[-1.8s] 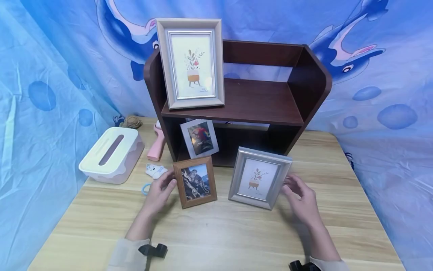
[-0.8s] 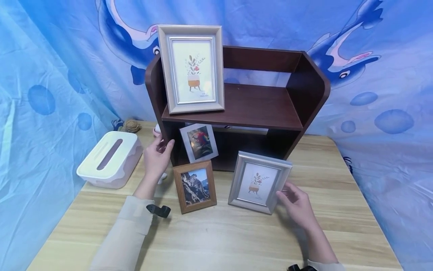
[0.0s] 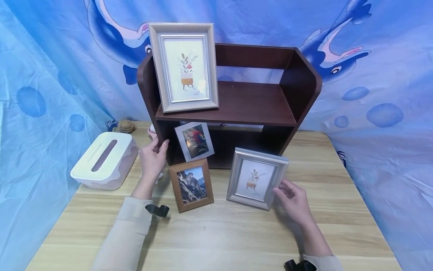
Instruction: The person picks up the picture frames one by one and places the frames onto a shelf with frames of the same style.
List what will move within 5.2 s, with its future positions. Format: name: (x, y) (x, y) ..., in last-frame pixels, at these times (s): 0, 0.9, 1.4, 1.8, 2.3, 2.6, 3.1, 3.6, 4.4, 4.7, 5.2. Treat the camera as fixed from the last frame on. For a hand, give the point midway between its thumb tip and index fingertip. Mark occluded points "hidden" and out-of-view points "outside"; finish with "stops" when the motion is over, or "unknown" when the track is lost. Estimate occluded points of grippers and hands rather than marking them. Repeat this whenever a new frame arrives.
large silver picture frame with plant print: (256, 178) (282, 158) (293, 131) (297, 109) (295, 83) (289, 70) (279, 65) (273, 66) (269, 70) stops
right hand: (272, 185) (306, 169) (320, 142) (325, 122) (320, 95) (312, 81) (300, 71) (291, 73) (283, 85) (284, 89) (284, 89)

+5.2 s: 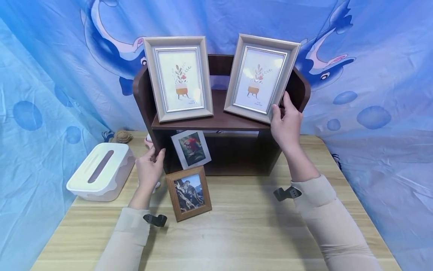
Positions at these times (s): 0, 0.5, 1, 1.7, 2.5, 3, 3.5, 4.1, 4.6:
right hand: (275, 95) (276, 94) (278, 96) (279, 103) (271, 125) (262, 141) (253, 152) (249, 158) (260, 159)

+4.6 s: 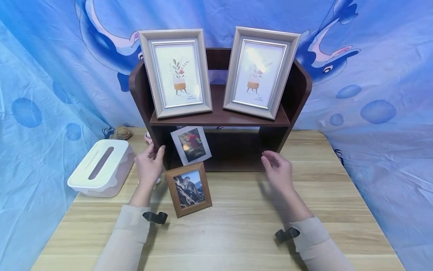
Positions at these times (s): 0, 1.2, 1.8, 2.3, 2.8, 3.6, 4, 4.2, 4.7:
small wooden picture frame with mountain photo: (189, 190) (189, 190) (189, 190) (189, 189) (189, 189) (189, 189) (191, 188) (192, 188) (199, 186)
left hand: (156, 144) (150, 168) (160, 177) (168, 183) (171, 190) (171, 196) (172, 193) (174, 193) (180, 189)
right hand: (260, 156) (275, 148) (271, 148) stops

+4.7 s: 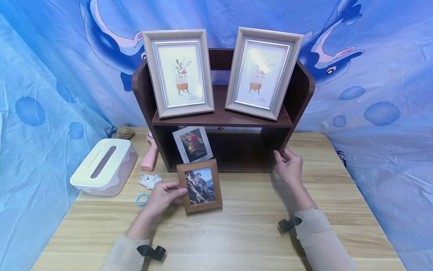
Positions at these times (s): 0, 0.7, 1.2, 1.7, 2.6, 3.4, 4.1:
small wooden picture frame with mountain photo: (200, 186) (210, 182) (218, 178) (223, 174) (230, 165) (239, 157) (243, 150)
left hand: (181, 189) (191, 186) (200, 180) (206, 175) (214, 164) (222, 155) (227, 147)

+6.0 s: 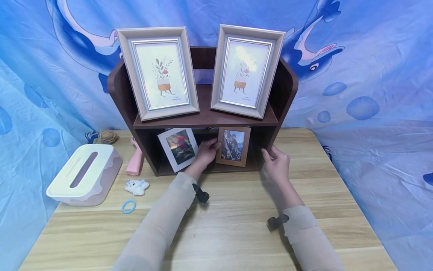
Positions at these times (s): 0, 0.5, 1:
left hand: (216, 140) (214, 145) (211, 148)

